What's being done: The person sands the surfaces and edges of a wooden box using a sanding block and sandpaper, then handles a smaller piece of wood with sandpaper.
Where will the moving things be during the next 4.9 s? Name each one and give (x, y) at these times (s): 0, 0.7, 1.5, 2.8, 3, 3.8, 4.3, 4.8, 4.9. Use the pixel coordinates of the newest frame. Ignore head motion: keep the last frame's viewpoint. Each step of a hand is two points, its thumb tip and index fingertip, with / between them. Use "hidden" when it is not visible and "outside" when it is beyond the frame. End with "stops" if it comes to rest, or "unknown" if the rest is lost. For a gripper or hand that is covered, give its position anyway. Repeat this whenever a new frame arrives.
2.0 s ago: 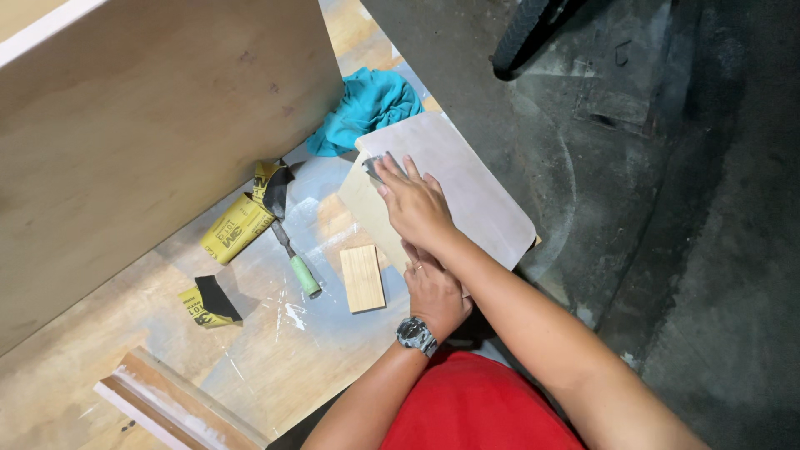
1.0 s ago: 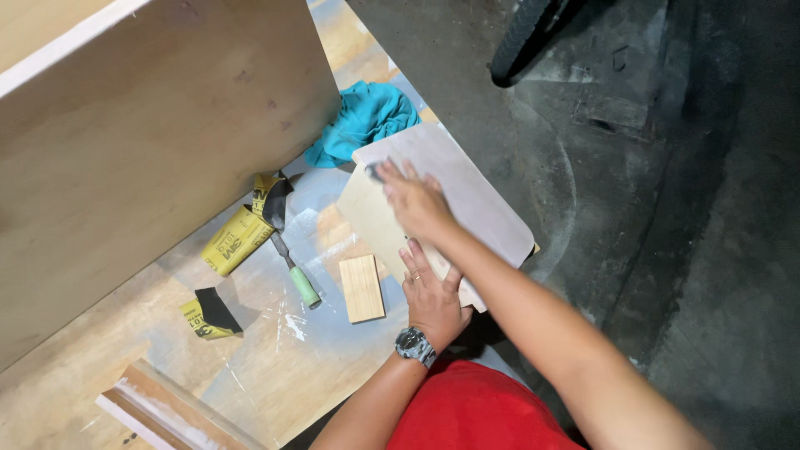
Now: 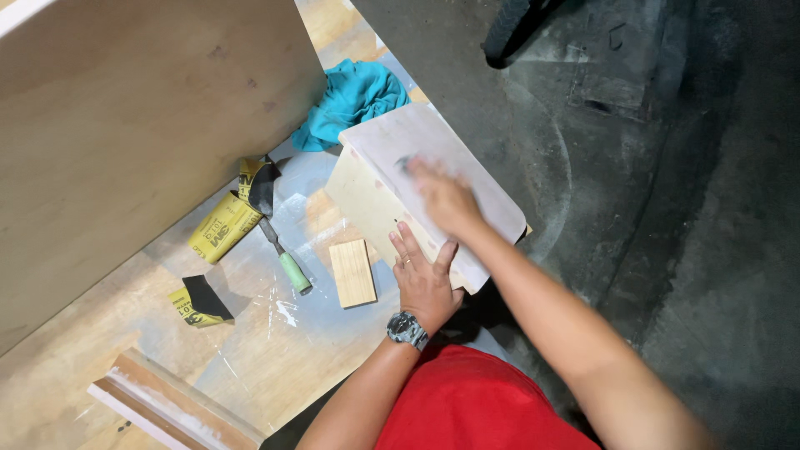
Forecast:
small gray piece of sandpaper: (409, 167) (448, 163) (483, 175) (494, 221) (458, 253) (457, 262) (477, 222) (506, 206) (486, 217)
left hand: (455, 281)/(453, 238) (454, 277)/(441, 234) (449, 278)/(410, 233) stops
right hand: (422, 185)/(409, 164) (450, 175)/(441, 164) (485, 189)/(483, 172) (504, 244)/(499, 221) (471, 279)/(456, 254) (465, 287)/(453, 263) (487, 241)/(475, 221) (510, 224)/(501, 202) (494, 233)/(481, 215)

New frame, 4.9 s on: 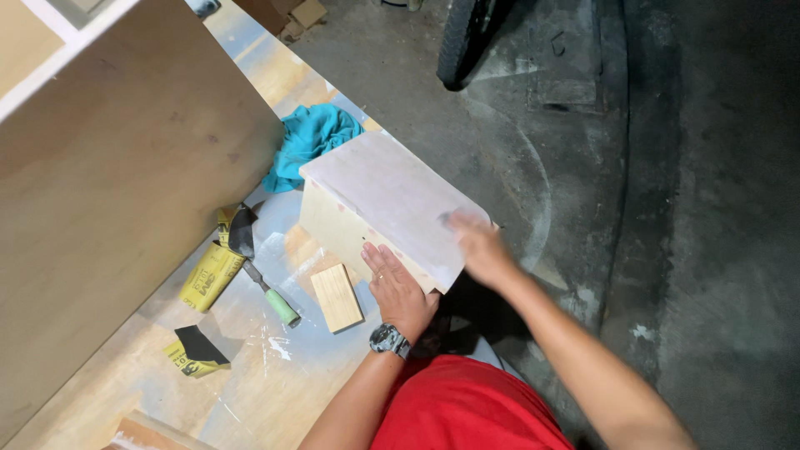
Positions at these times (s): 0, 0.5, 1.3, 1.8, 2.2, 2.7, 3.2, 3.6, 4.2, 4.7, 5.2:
small gray piece of sandpaper: (450, 221) (418, 241) (440, 212) (407, 234) (438, 225) (430, 261) (434, 262) (422, 261) (450, 214) (457, 203) (449, 194)
left hand: (431, 284)/(380, 248) (433, 285)/(381, 247) (428, 285)/(379, 247) (434, 284)/(380, 247) (432, 286)/(381, 247) (433, 284)/(381, 248) (433, 283)/(381, 248) (434, 284)/(381, 248) (377, 259)/(368, 239) (347, 189)/(306, 185) (349, 193)/(307, 187)
right hand: (460, 235)/(444, 220) (431, 262)/(412, 247) (450, 232)/(436, 215) (423, 252)/(402, 237) (448, 242)/(433, 235) (444, 283)/(423, 274) (449, 281)/(427, 274) (440, 278)/(414, 269) (465, 227)/(446, 219) (466, 215)/(454, 203) (458, 206)/(445, 197)

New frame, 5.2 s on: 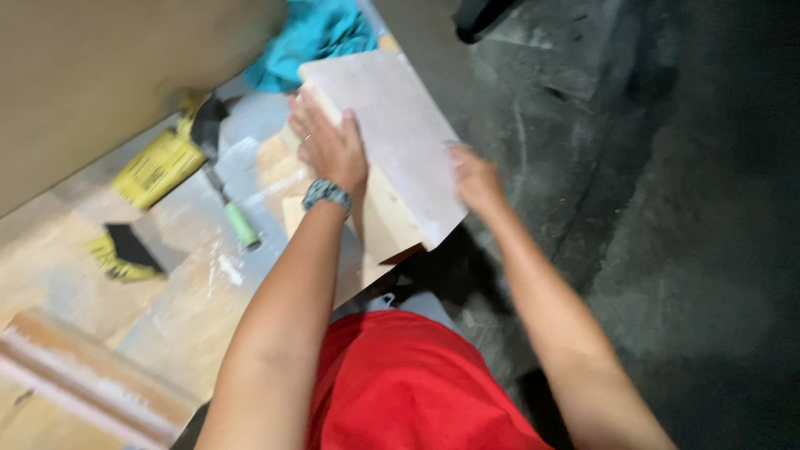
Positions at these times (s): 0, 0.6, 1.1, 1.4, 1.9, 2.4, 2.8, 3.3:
small gray piece of sandpaper: (454, 148) (390, 175) (418, 151) (372, 171) (423, 132) (436, 110) (431, 102) (250, 149)
left hand: (349, 115)/(302, 93) (352, 122)/(304, 93) (354, 122)/(300, 85) (353, 123)/(299, 84) (351, 121)/(299, 79) (323, 165)/(290, 137) (252, 264)/(259, 265) (134, 236)/(207, 175)
right hand: (460, 163)/(449, 150) (407, 195)/(387, 181) (432, 166)/(415, 152) (391, 192)/(366, 174) (435, 151)/(420, 131) (440, 128)/(433, 122) (449, 94)/(441, 85) (413, 104)/(362, 94)

